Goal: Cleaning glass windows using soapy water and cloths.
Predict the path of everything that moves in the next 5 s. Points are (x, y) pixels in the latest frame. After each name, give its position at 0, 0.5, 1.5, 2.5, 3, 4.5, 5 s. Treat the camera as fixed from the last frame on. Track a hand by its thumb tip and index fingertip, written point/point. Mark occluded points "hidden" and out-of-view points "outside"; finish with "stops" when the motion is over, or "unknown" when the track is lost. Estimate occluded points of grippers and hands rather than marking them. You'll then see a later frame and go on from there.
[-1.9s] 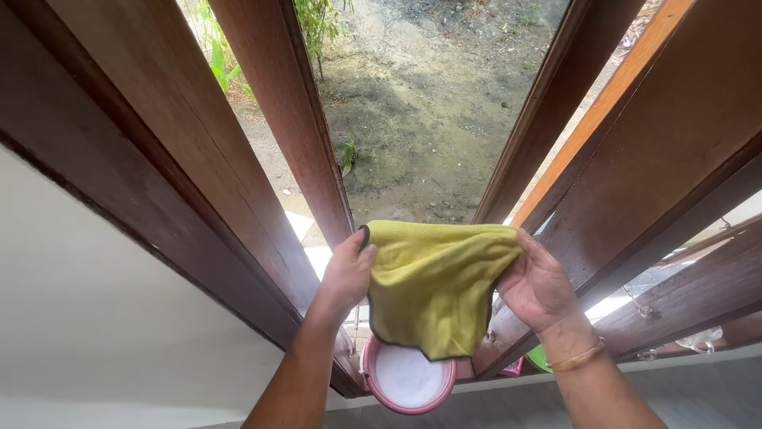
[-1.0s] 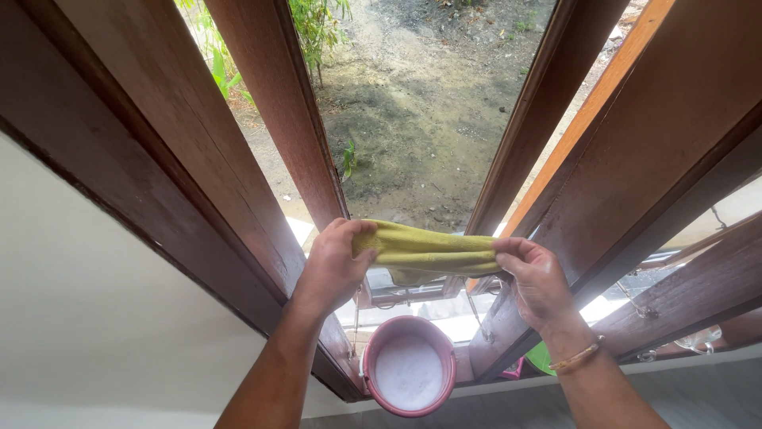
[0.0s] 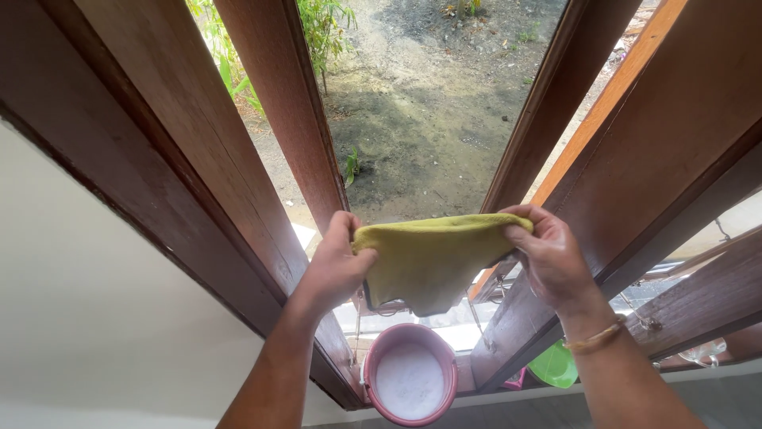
yellow microfiber cloth with black trim: (431, 257) (426, 255) (434, 278) (443, 241) (498, 150) outside outside
left hand: (372, 249)/(362, 236) (359, 235)/(362, 223) (384, 234)/(380, 243) (437, 210)/(433, 199) (472, 158)/(496, 120) unknown
right hand: (506, 223)/(500, 215) (490, 235)/(480, 233) (477, 219)/(469, 230) (473, 221)/(490, 197) (383, 218)/(459, 157) outside unknown

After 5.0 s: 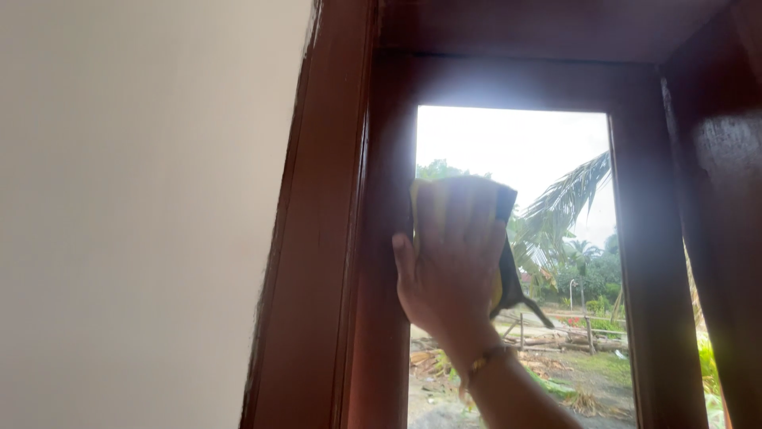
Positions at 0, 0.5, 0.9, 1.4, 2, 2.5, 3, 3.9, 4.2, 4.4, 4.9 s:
yellow microfiber cloth with black trim: (467, 242) (473, 199) (499, 206) (381, 214) (406, 200) (300, 252) (417, 233) (419, 279) (418, 278) (398, 241) (349, 252)
right hand: (401, 237)/(429, 188) (419, 191)/(438, 154) (450, 198)/(466, 158) (335, 233)/(349, 181) (371, 200)/(383, 154) (238, 245)/(271, 201) (370, 232)/(397, 181) (378, 271)/(402, 226) (385, 269)/(414, 221) (364, 240)/(376, 200) (307, 255)/(314, 203)

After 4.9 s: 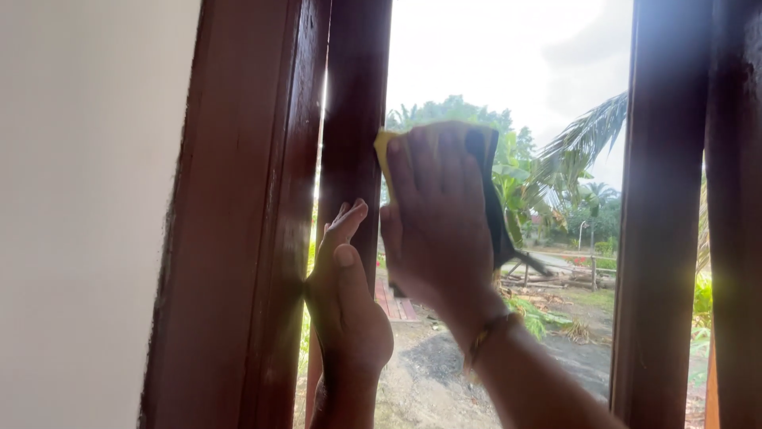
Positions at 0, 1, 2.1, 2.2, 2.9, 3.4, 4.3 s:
yellow microfiber cloth with black trim: (443, 203) (470, 151) (510, 219) (509, 264) (481, 254) (446, 301) (420, 248)
left hand: (339, 244)/(359, 208) (335, 245)/(351, 215) (332, 264)/(331, 226) (330, 259)/(330, 220) (292, 352)/(281, 306) (319, 382)/(289, 332) (329, 386)/(299, 334)
right hand: (389, 208)/(396, 141) (416, 171)/(421, 97) (453, 213)/(486, 152) (456, 255)/(493, 197) (420, 259)/(448, 194) (389, 349)/(375, 278) (364, 274)/(367, 215)

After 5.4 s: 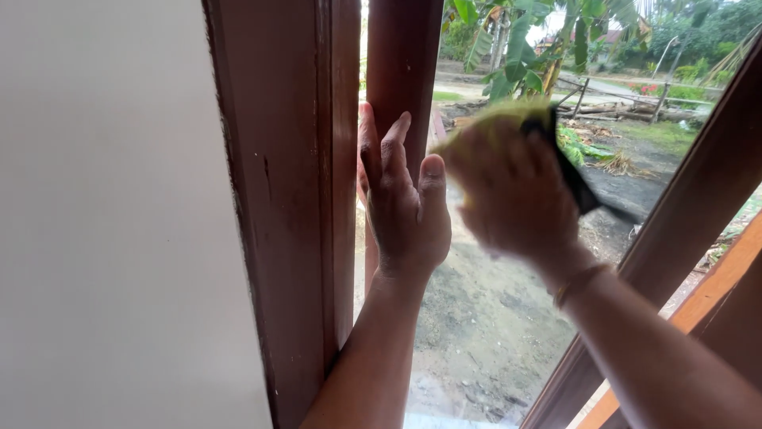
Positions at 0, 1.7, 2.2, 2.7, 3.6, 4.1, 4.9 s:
yellow microfiber cloth with black trim: (514, 161) (523, 123) (478, 221) (511, 209) (524, 317) (599, 184) (519, 343)
left hand: (435, 157)/(404, 116) (425, 217)/(396, 166) (421, 255)/(390, 197) (436, 265)/(410, 205) (435, 268)/(408, 201) (428, 275)/(400, 214) (439, 258)/(396, 224)
right hand: (468, 195)/(454, 146) (462, 114)/(457, 68) (437, 245)/(419, 217) (467, 231)/(447, 207) (523, 297)/(569, 311) (565, 172)/(628, 161) (520, 320)/(567, 340)

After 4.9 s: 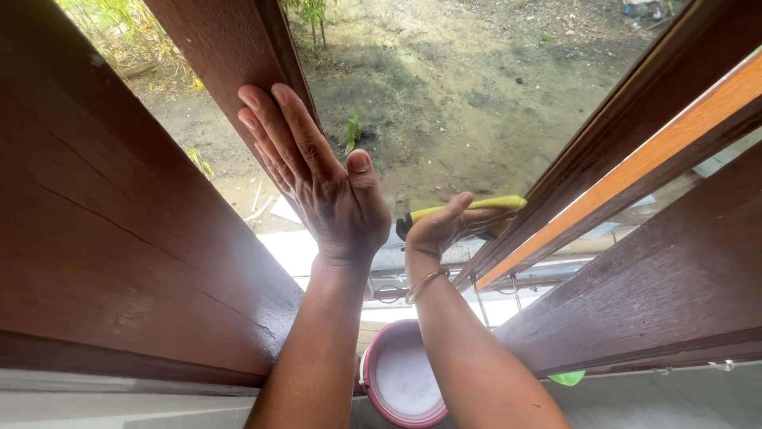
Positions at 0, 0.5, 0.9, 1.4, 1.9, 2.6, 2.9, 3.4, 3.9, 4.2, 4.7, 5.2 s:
yellow microfiber cloth with black trim: (464, 214) (532, 77) (453, 82) (384, 175) (365, 225) (330, 219) (314, 241) (322, 274) (337, 280) (376, 276) (370, 270) (367, 215)
left hand: (355, 155)/(280, 99) (347, 173)/(279, 108) (335, 190)/(279, 122) (308, 271)/(233, 237) (283, 293)/(232, 242) (270, 314)/(229, 272) (274, 335)/(238, 297) (288, 347)/(264, 310) (290, 353)/(272, 312) (291, 355)/(275, 312) (306, 360)/(291, 311) (310, 352)/(296, 301)
right hand: (467, 192)/(514, 203) (459, 116)/(541, 58) (374, 151)/(376, 69) (336, 226)/(316, 188) (348, 260)/(315, 248) (300, 256)/(284, 226) (298, 268)/(274, 250) (316, 291)/(284, 279) (327, 295)/(316, 290) (369, 297)/(375, 294) (365, 287)/(350, 277) (314, 235)/(322, 212)

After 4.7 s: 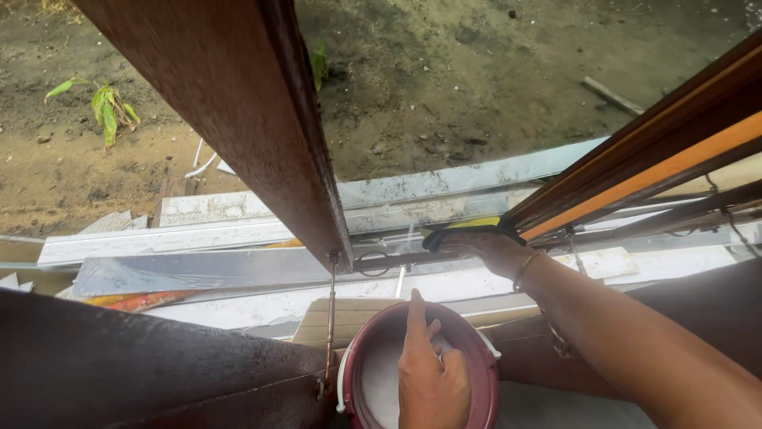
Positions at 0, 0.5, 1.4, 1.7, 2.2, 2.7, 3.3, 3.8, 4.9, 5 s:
yellow microfiber cloth with black trim: (470, 230) (547, 160) (421, 223) (483, 222) (435, 217) (493, 202) hidden hidden outside outside
left hand: (442, 355)/(409, 290) (446, 346)/(417, 277) (421, 341)/(395, 285) (418, 344)/(395, 278) (427, 330)/(405, 283) (464, 384)/(434, 323) outside/(692, 265) unknown
right hand: (465, 250)/(444, 238) (455, 190)/(481, 156) (469, 224)/(440, 194) (519, 229)/(500, 206) (481, 217)/(454, 186) (590, 197)/(523, 161) unknown

